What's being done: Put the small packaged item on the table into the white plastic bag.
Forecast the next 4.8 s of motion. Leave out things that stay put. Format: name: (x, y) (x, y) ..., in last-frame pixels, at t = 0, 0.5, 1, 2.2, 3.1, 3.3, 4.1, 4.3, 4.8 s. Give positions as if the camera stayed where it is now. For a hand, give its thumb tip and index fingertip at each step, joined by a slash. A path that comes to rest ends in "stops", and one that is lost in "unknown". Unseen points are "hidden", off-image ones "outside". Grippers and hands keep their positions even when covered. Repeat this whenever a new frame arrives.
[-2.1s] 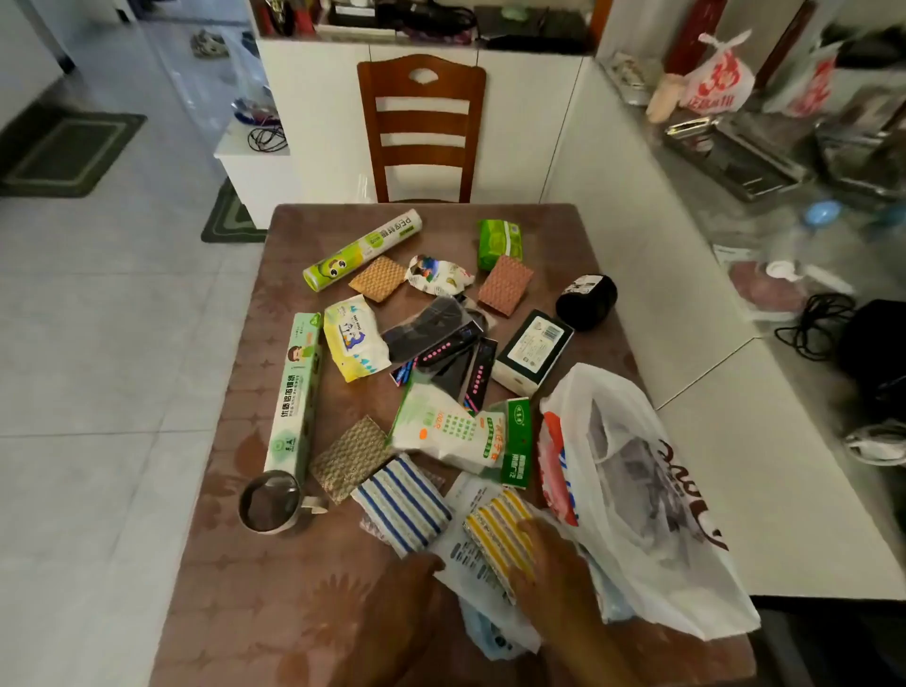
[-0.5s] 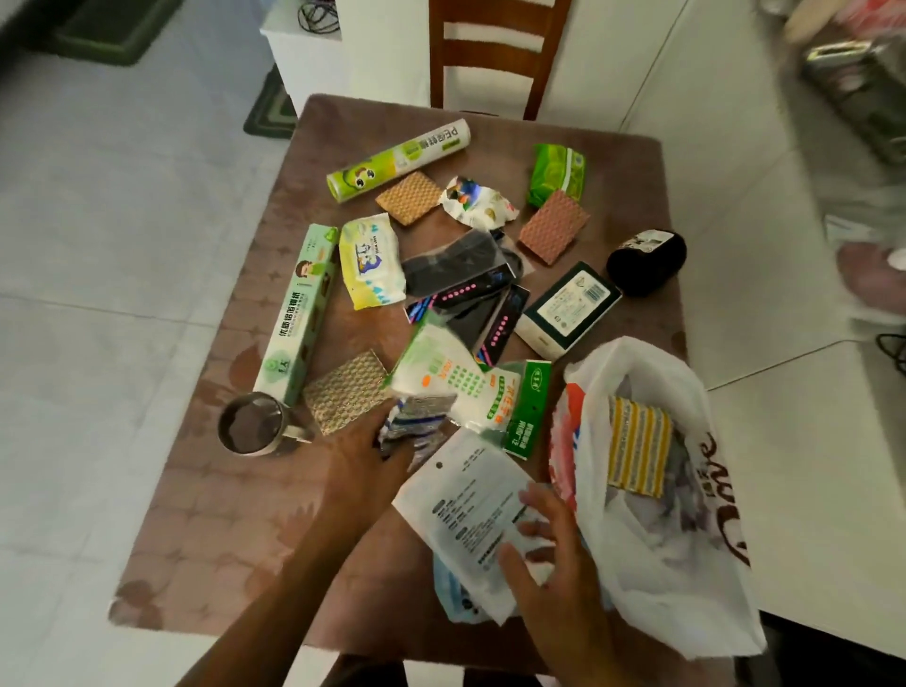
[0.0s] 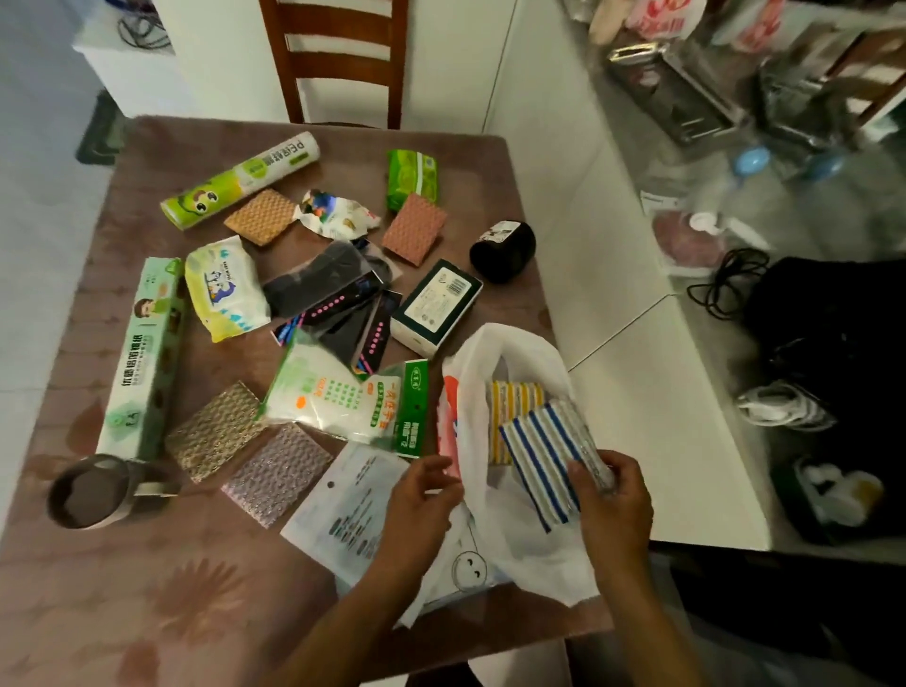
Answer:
blue striped sponge: (555, 459) (549, 495) (549, 495) (549, 495) (549, 495) (549, 495) (549, 495) hidden hidden
silvery purple scouring pad: (278, 475) (288, 456) (322, 448) (544, 460) (544, 460) (544, 460) (544, 460) hidden hidden
olive gold scouring pad: (218, 431) (218, 431) (218, 431) (264, 468) (566, 410) (548, 393) stops
white printed pouch: (357, 517) (357, 517) (357, 517) (357, 517) (404, 538) (401, 531) (421, 534) (547, 466) (553, 467)
left hand: (461, 484)/(458, 460) (276, 475)/(274, 451) (320, 453)/(325, 446) (265, 440)/(231, 447) (426, 476)/(428, 467) (372, 531)/(332, 477) (429, 481)/(436, 474) (462, 395)/(470, 394) (474, 473)/(470, 423)
right hand: (569, 463)/(585, 450) (384, 515)/(387, 472) (379, 510)/(419, 438) (444, 489)/(457, 435) (559, 423)/(586, 388) (512, 491)/(513, 458) (458, 512)/(452, 470) (575, 468)/(574, 438) (568, 465)/(562, 441)

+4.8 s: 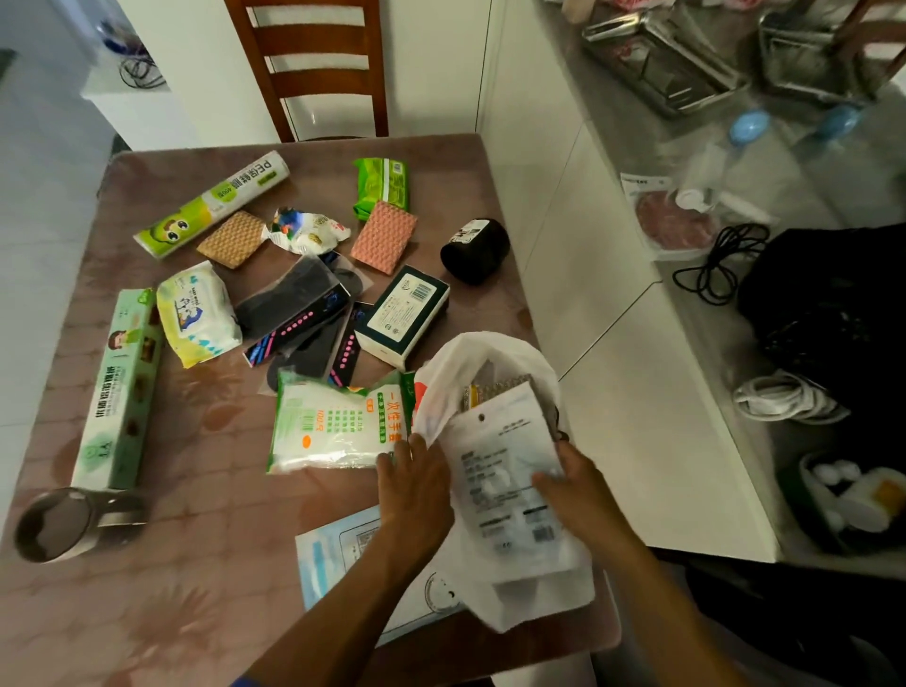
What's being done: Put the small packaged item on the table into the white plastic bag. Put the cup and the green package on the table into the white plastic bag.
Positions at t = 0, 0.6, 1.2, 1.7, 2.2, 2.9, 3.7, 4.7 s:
white printed pouch: (507, 482) (469, 481) (469, 481) (469, 481) (469, 481) (469, 481) hidden hidden
light blue and white pouch: (371, 569) (371, 569) (362, 577) (353, 565) (293, 462) (481, 497) stops
white plastic shopping bag: (503, 479) (485, 462) (477, 461) (468, 461) (462, 465) (485, 466) (493, 496) (457, 474)
left hand: (436, 489)/(432, 436) (406, 478)/(407, 417) (367, 590)/(334, 515) (324, 565)/(321, 565) (293, 536)/(301, 482) (396, 520)/(397, 446) (417, 580)/(399, 483) (101, 535)/(24, 499)
right hand: (534, 477)/(530, 450) (527, 462)/(558, 416) (401, 563)/(406, 523) (406, 555)/(408, 512) (363, 494)/(405, 434) (519, 470)/(554, 434) (557, 475)/(583, 460) (238, 490)/(250, 420)

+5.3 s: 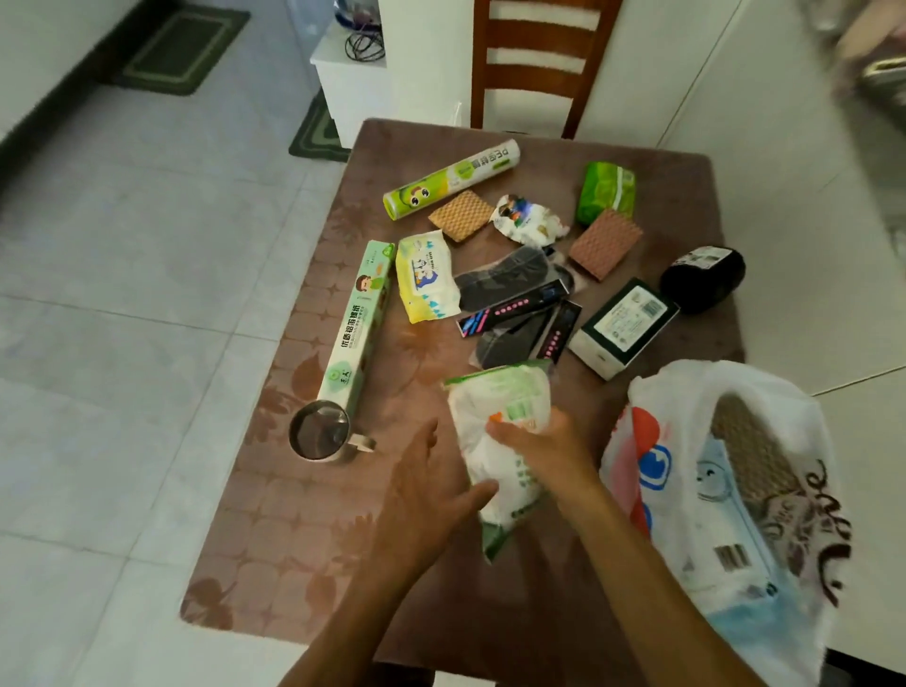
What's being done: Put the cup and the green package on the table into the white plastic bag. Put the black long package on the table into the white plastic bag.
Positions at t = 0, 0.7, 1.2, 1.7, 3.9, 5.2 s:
green and white glove packet: (503, 442) (848, 572) (714, 537) (722, 537) stops
packaged black eye mask: (527, 337) (527, 337) (527, 337) (527, 337) (527, 342) (809, 513)
white plastic shopping bag: (729, 510) (717, 528) (716, 520) (709, 492) (709, 492) (690, 530)
left hand: (492, 476)/(455, 421) (722, 539)/(713, 482) (664, 472)/(658, 431) (489, 432)/(476, 389) (446, 439)/(459, 417) (638, 450)/(646, 443)
right hand: (485, 425)/(503, 413) (836, 524)/(844, 509) (749, 495)/(766, 472) (512, 400)/(517, 376) (510, 367)/(544, 354) (864, 560)/(858, 547)

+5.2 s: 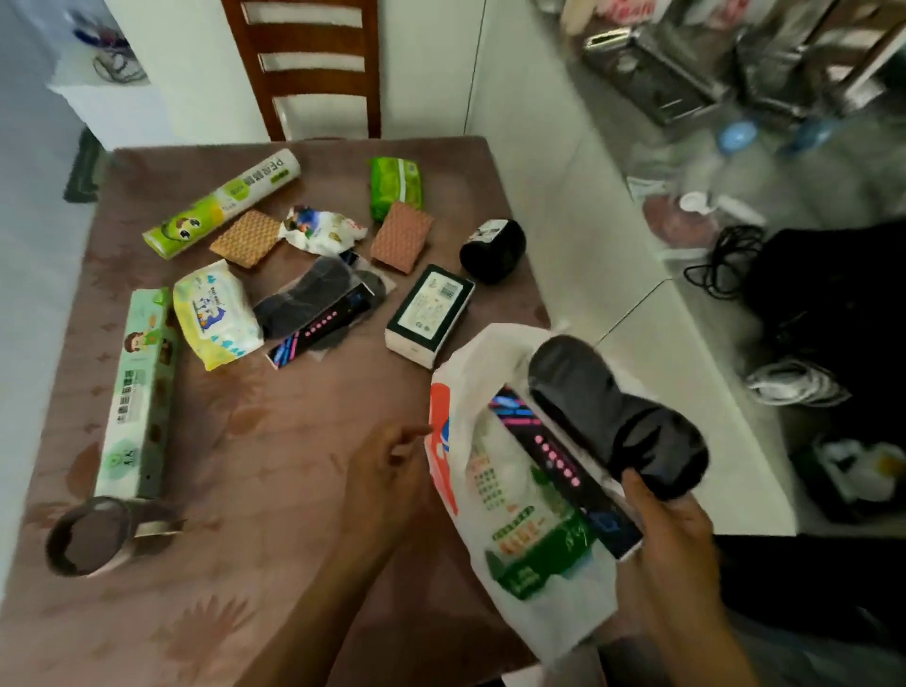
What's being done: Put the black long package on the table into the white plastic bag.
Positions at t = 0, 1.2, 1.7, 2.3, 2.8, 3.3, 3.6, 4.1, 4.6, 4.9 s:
packaged black eye mask: (595, 442) (534, 432) (534, 432) (534, 432) (534, 432) hidden hidden hidden hidden hidden
bunch of packaged black eye masks: (317, 307) (317, 307) (312, 304) (421, 368) (715, 358) (549, 463) (543, 467) (501, 472) stops
white plastic shopping bag: (527, 489) (539, 422) (539, 422) (539, 422) (520, 490) (502, 485) (517, 473) (507, 453) (510, 412) (507, 407)
left hand: (427, 442)/(435, 433) (283, 460)/(255, 405) (284, 456)/(255, 400) (264, 428)/(263, 423) (534, 460)/(524, 432) (446, 445)/(458, 424) (461, 429)/(468, 368) (486, 407)/(479, 370) (507, 347)/(519, 303) (492, 348)/(505, 284)
right hand: (613, 476)/(607, 466) (332, 379)/(331, 378) (314, 316)/(330, 324) (451, 392)/(467, 387) (688, 381)/(708, 379) (595, 456)/(603, 484) (576, 469)/(578, 494) (580, 415)/(583, 385) (634, 325)/(618, 353) (613, 375)/(618, 360)

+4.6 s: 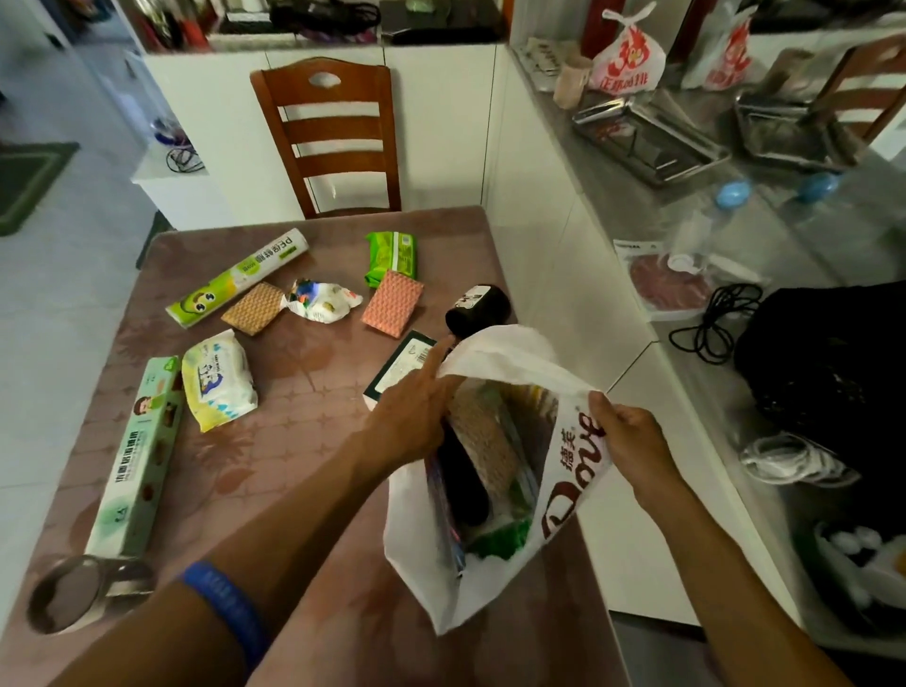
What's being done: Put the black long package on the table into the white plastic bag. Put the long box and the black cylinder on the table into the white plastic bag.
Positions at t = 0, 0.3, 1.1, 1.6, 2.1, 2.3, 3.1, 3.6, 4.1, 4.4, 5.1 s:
long mint green box: (137, 456) (137, 456) (137, 456) (137, 456) (145, 447) (139, 445) (471, 493) (505, 525) (438, 502) (429, 518) (429, 518)
white plastic shopping bag: (495, 475) (491, 470) (481, 501) (522, 490) (522, 490) (522, 490) (497, 507) (486, 507) (473, 495) (470, 499) (463, 470)
left hand: (460, 418)/(474, 373) (446, 417)/(459, 354) (409, 467)/(415, 396) (197, 484)/(194, 464) (139, 495)/(119, 484) (123, 458)/(117, 469) (384, 480)/(381, 470) (415, 496)/(388, 429) (406, 500)/(397, 434) (362, 450)/(351, 407) (395, 393)/(391, 360)
right hand: (591, 396)/(576, 425) (561, 451)/(567, 435) (514, 598)/(510, 592) (230, 542)/(237, 526) (176, 576)/(185, 561) (171, 584)/(174, 573) (446, 548)/(461, 498) (502, 541)/(495, 516) (442, 524)/(451, 528) (371, 453)/(380, 466) (450, 314)/(454, 303)

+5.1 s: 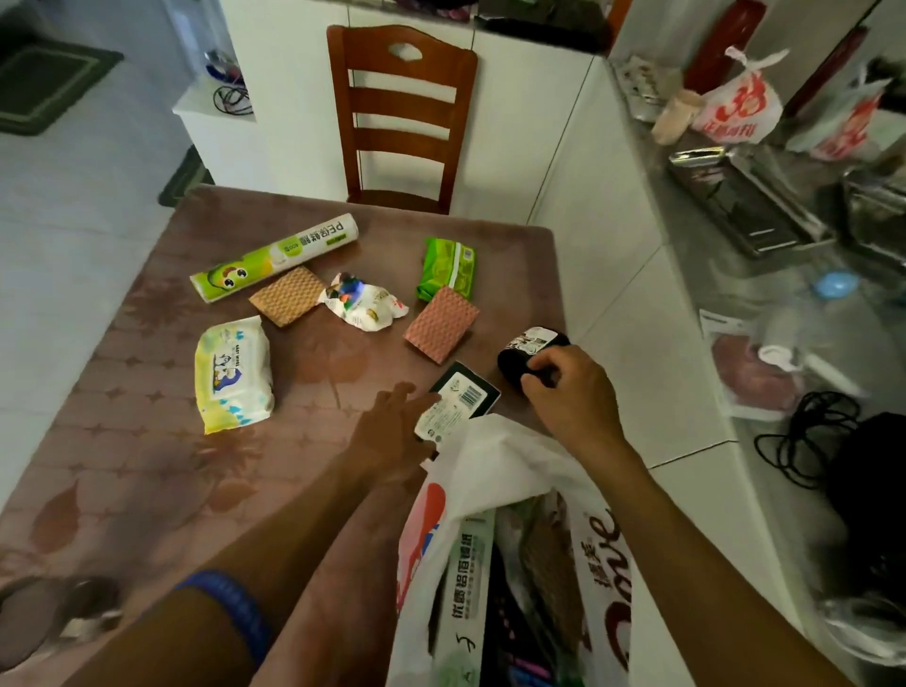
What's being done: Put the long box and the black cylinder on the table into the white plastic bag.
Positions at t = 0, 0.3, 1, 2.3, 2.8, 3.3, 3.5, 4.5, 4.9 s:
black roll with white label: (532, 357) (524, 355) (598, 552) (575, 516) (575, 516) (575, 516) hidden hidden hidden
dark green and white box: (456, 404) (460, 402) (478, 416) (459, 406) (462, 399) (544, 519) (664, 656) outside outside
white plastic shopping bag: (517, 552) (517, 552) (517, 552) (518, 584) (514, 579) (511, 579) (515, 568) (537, 613) (517, 624)
left hand: (438, 444)/(438, 401) (455, 435)/(447, 392) (480, 455)/(466, 468) (458, 457)/(440, 411) (494, 433)/(453, 392) (519, 523)/(483, 429) outside/(605, 558) outside/(459, 619) outside
right hand: (528, 374)/(533, 360) (519, 383)/(538, 338) (600, 605)/(610, 532) (576, 646)/(573, 620) (579, 649)/(578, 621) (585, 647)/(589, 597) (624, 656)/(627, 647) outside outside

